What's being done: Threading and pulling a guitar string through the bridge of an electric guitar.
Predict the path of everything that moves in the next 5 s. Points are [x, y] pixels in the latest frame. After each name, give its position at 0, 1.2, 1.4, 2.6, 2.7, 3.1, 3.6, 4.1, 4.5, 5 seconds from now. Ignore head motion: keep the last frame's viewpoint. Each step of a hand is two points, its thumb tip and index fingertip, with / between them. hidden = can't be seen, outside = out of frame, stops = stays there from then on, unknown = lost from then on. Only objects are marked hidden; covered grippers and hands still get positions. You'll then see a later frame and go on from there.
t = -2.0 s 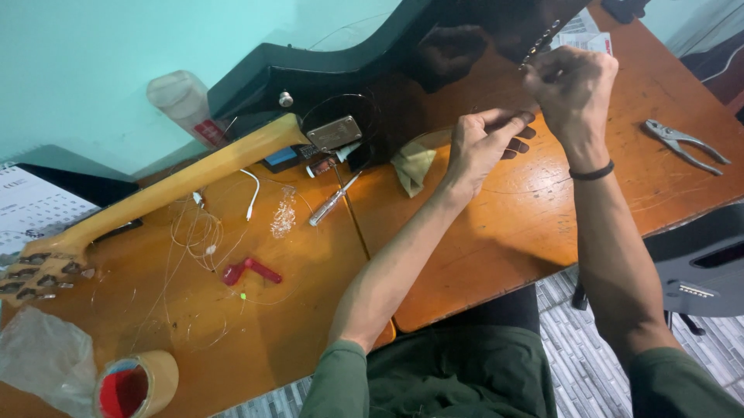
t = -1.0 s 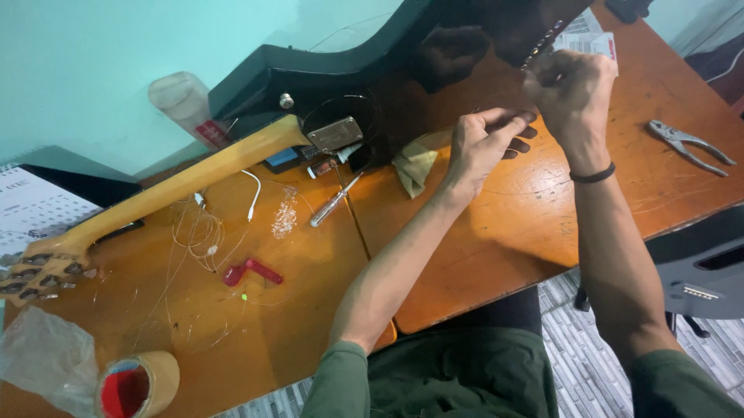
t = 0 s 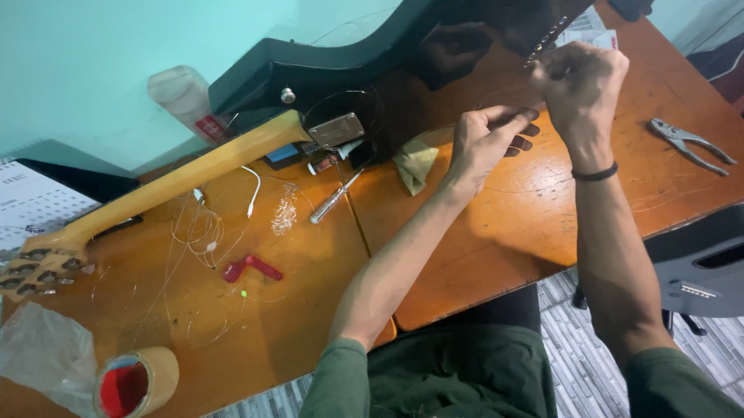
right hand: [543, 67]/[535, 69] [539, 81]/[537, 85] [543, 87]/[536, 89] [544, 90]/[541, 99] [540, 87]/[540, 96] [530, 69]/[530, 83] [532, 74]/[535, 75] [533, 76]/[539, 82] [534, 78]/[539, 83] [539, 84]/[538, 81]

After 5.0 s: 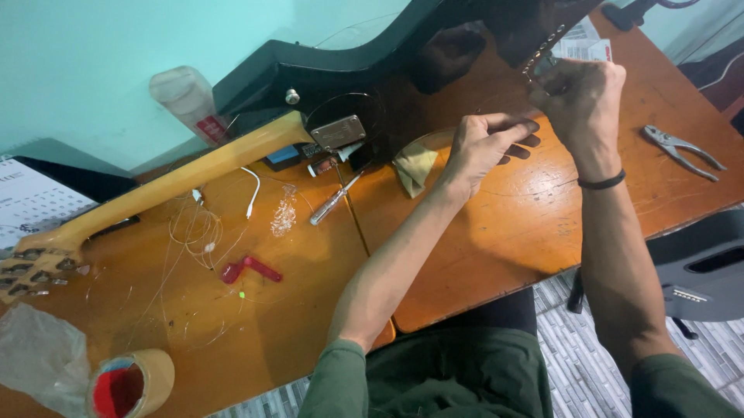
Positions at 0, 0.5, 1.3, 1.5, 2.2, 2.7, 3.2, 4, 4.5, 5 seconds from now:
thin guitar string with red tag: [536, 121] [534, 122] [537, 122] [536, 124] [535, 126] [535, 124] [534, 117] [530, 111] [532, 97] [519, 115]
left hand: [534, 125]/[538, 126] [532, 126]/[535, 127] [535, 127]/[538, 129] [535, 128]/[537, 127] [534, 128]/[537, 127] [534, 128]/[537, 129] [532, 123]/[536, 121] [526, 113]/[531, 112] [530, 90]/[532, 91] [532, 71]/[535, 73]
right hand: [536, 90]/[535, 87] [530, 77]/[538, 89] [535, 70]/[538, 86] [533, 75]/[534, 91] [524, 77]/[528, 93] [522, 75]/[528, 92] [522, 69]/[526, 90] [525, 73]/[520, 85] [568, 82]/[531, 99] [515, 128]/[494, 151]

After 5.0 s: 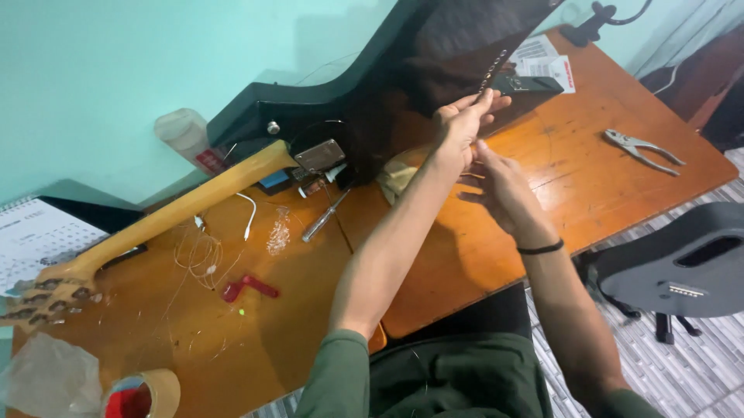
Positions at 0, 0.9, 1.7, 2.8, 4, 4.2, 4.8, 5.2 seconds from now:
thin guitar string with red tag: [485, 128] [478, 132] [484, 139] [478, 155] [480, 145] [476, 137] [479, 130] [482, 131]
left hand: [494, 89]/[498, 90] [478, 138]/[470, 155] [484, 139]/[493, 157] [471, 166]/[489, 179] [478, 147]/[492, 159] [472, 142]/[487, 154] [473, 132]/[491, 137] [481, 132]/[495, 142]
right hand: [479, 140]/[465, 161] [495, 92]/[481, 110] [493, 91]/[484, 94] [501, 93]/[485, 101] [485, 91]/[469, 112] [472, 122]/[466, 137] [532, 94]/[531, 90] [480, 103]/[477, 114]

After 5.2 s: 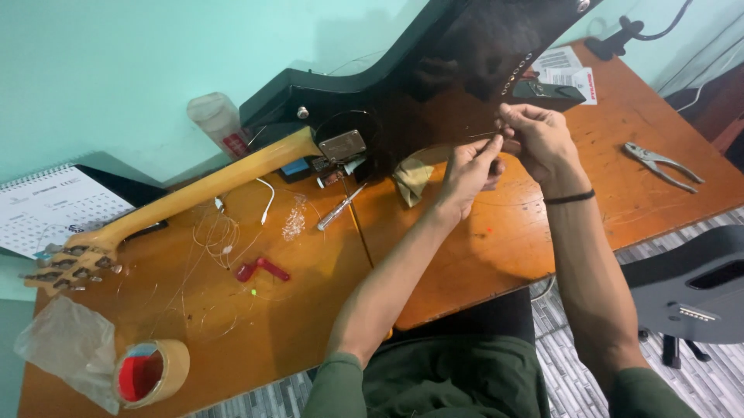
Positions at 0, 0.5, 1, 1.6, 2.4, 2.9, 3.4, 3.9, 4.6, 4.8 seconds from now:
thin guitar string with red tag: [501, 132] [504, 136] [508, 139] [507, 126] [515, 127] [518, 120] [507, 95] stops
left hand: [500, 133]/[514, 143] [502, 138]/[511, 155] [507, 136]/[523, 149] [507, 130]/[513, 134] [518, 107]/[528, 117] [508, 111]/[517, 112] [346, 40]/[350, 22] [326, 41]/[322, 85] [326, 47]/[326, 78] [326, 52]/[326, 79]
right hand: [501, 105]/[498, 115] [505, 98]/[498, 109] [501, 98]/[494, 119] [509, 93]/[500, 108] [512, 132]/[516, 131] [521, 121]/[522, 120] [512, 89]/[514, 98] [511, 84]/[511, 93] [509, 89]/[514, 99] [514, 88]/[514, 101]

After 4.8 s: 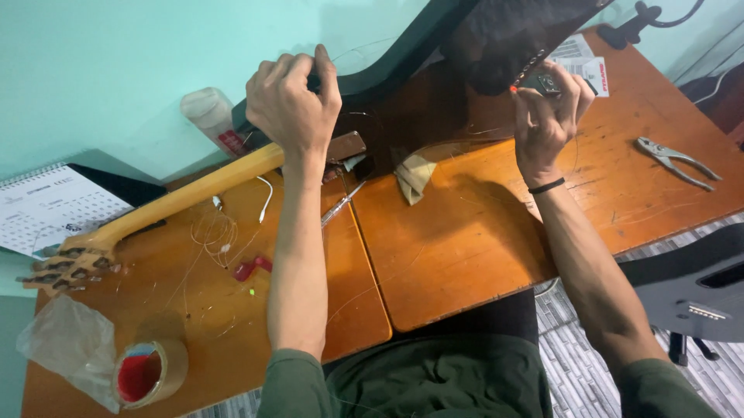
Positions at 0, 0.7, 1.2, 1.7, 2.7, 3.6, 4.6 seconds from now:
right hand: [520, 84]/[519, 97] [515, 96]/[518, 98] [522, 86]/[515, 99] [521, 91]/[521, 92] [519, 86]/[522, 89] [506, 90]/[519, 93] [516, 91]/[520, 93]

